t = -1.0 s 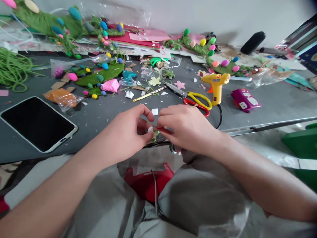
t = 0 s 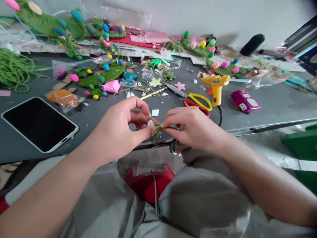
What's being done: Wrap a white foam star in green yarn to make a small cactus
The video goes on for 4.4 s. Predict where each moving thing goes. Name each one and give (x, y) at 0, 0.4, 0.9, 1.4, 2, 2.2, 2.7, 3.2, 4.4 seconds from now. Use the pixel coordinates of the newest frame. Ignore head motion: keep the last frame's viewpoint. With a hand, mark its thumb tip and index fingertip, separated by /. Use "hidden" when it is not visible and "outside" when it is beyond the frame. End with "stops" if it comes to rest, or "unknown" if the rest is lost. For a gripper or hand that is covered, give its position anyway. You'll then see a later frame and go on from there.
white foam star wrapped in green yarn: (156, 128) (155, 137) (152, 130) (156, 129) (151, 134) (150, 130) (152, 123) (150, 132) (148, 127)
left hand: (158, 128)/(146, 117) (155, 136)/(151, 125) (155, 130)/(149, 118) (159, 129)/(148, 116) (153, 135)/(148, 121) (154, 130)/(147, 118) (156, 121)/(142, 111) (152, 134)/(147, 120) (151, 127)/(146, 118)
right hand: (166, 129)/(161, 133) (162, 130)/(165, 133) (161, 130)/(161, 134) (167, 128)/(162, 134) (161, 127)/(161, 132) (161, 127)/(159, 132) (165, 124)/(159, 129) (159, 126)/(158, 130) (159, 124)/(158, 130)

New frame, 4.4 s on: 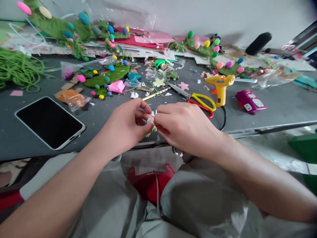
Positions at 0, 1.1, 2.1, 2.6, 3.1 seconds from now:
left hand: (155, 127)/(150, 117) (154, 121)/(145, 113) unknown

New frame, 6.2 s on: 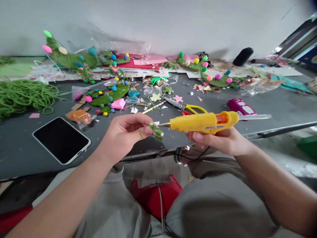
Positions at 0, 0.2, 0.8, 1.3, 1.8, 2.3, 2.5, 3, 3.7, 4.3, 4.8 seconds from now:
white foam star wrapped in green yarn: (157, 132) (157, 132) (156, 132) (156, 131) (155, 131) (157, 134) (157, 134) (154, 131) (138, 123) (135, 122) (138, 123)
yellow hot glue gun: (208, 124) (206, 125) (205, 125) (205, 125) (204, 125) (207, 119) (212, 100) (209, 95) stops
left hand: (155, 130)/(152, 126) (156, 131)/(153, 127) (155, 130)/(151, 126) (154, 129)/(151, 126) (155, 129)/(151, 126) (158, 132)/(153, 130) (156, 131)/(152, 131) (153, 128)/(152, 129) (137, 121)/(134, 121) (134, 121)/(132, 120) (137, 122)/(134, 121)
right hand: (193, 138)/(193, 139) (192, 138)/(194, 141) (192, 141)/(194, 144) (194, 141)/(194, 143) (193, 141)/(194, 144) (196, 135)/(194, 137) (199, 105)/(196, 110) (199, 100)/(208, 105) (149, 124)/(147, 121) (142, 122)/(138, 123) (145, 122)/(143, 126)

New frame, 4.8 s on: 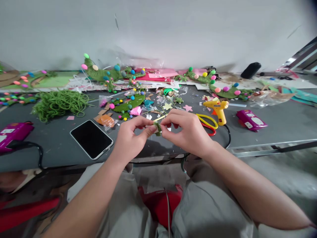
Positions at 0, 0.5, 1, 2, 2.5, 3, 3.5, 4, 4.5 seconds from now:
white foam star wrapped in green yarn: (158, 128) (149, 119) (149, 119) (153, 126) (161, 136) (164, 139) (166, 142) (167, 143) (166, 139)
left hand: (157, 127)/(154, 126) (147, 120)/(144, 121) (149, 121)/(147, 122) (155, 128)/(153, 128) (151, 135)/(161, 137) (152, 138)/(165, 142) (155, 141)/(163, 144) (155, 142)/(165, 144) (155, 139)/(166, 142)
right hand: (164, 127)/(162, 131) (165, 125)/(159, 120) (156, 141)/(148, 117) (166, 142)/(156, 130) (175, 154)/(164, 143) (180, 154)/(168, 147) (180, 149)/(171, 148) (184, 141)/(173, 138) (182, 162)/(164, 143)

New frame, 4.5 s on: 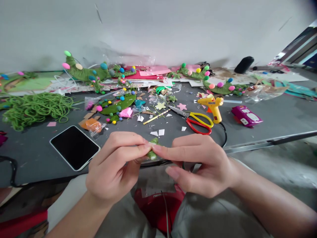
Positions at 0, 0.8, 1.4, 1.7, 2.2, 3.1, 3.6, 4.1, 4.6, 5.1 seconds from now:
white foam star wrapped in green yarn: (153, 148) (155, 132) (160, 135) (159, 141) (156, 145) (142, 134) (140, 133) (142, 136) (143, 138) (143, 138)
scissors with red and yellow handles: (191, 118) (191, 118) (191, 118) (191, 118) (191, 118) (190, 120) (196, 128) (187, 137) stops
left hand: (140, 148)/(152, 152) (148, 138)/(143, 128) (157, 141)/(158, 136) (156, 146)/(159, 144) (155, 148)/(158, 147) (142, 138)/(144, 135) (136, 134)/(140, 132) (137, 137)/(142, 136) (135, 138)/(142, 140) (136, 139)/(142, 140)
right hand: (171, 176)/(148, 155) (162, 137)/(162, 135) (166, 142)/(165, 138) (164, 146)/(160, 135) (164, 144)/(163, 147) (197, 127)/(199, 120) (201, 136)/(201, 125) (198, 142)/(194, 132) (197, 142)/(194, 133) (199, 142)/(193, 135)

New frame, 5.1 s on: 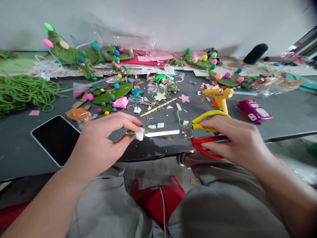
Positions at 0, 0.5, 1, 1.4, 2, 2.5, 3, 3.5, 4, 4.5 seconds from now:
white foam star wrapped in green yarn: (138, 133) (138, 133) (139, 133) (142, 131) (153, 142) (151, 147) (134, 143) (127, 133) (137, 135) (129, 141)
scissors with red and yellow handles: (190, 134) (190, 134) (191, 133) (196, 114) stops
left hand: (130, 133)/(137, 135) (135, 133)/(137, 134) (135, 134)/(137, 134) (142, 136)/(140, 130) (146, 142)/(154, 142) (143, 146)/(149, 146) (132, 148)/(135, 145) (128, 137)/(130, 119) (82, 111)/(86, 107) (59, 96)/(59, 96)
right hand: (203, 139)/(197, 131) (204, 139)/(198, 132) (206, 138)/(201, 132) (203, 121)/(203, 114) (167, 143)/(162, 140) (162, 127)/(167, 137) (193, 86)/(196, 91) (146, 116)/(144, 119) (135, 129)/(136, 129) (131, 135)/(128, 138)

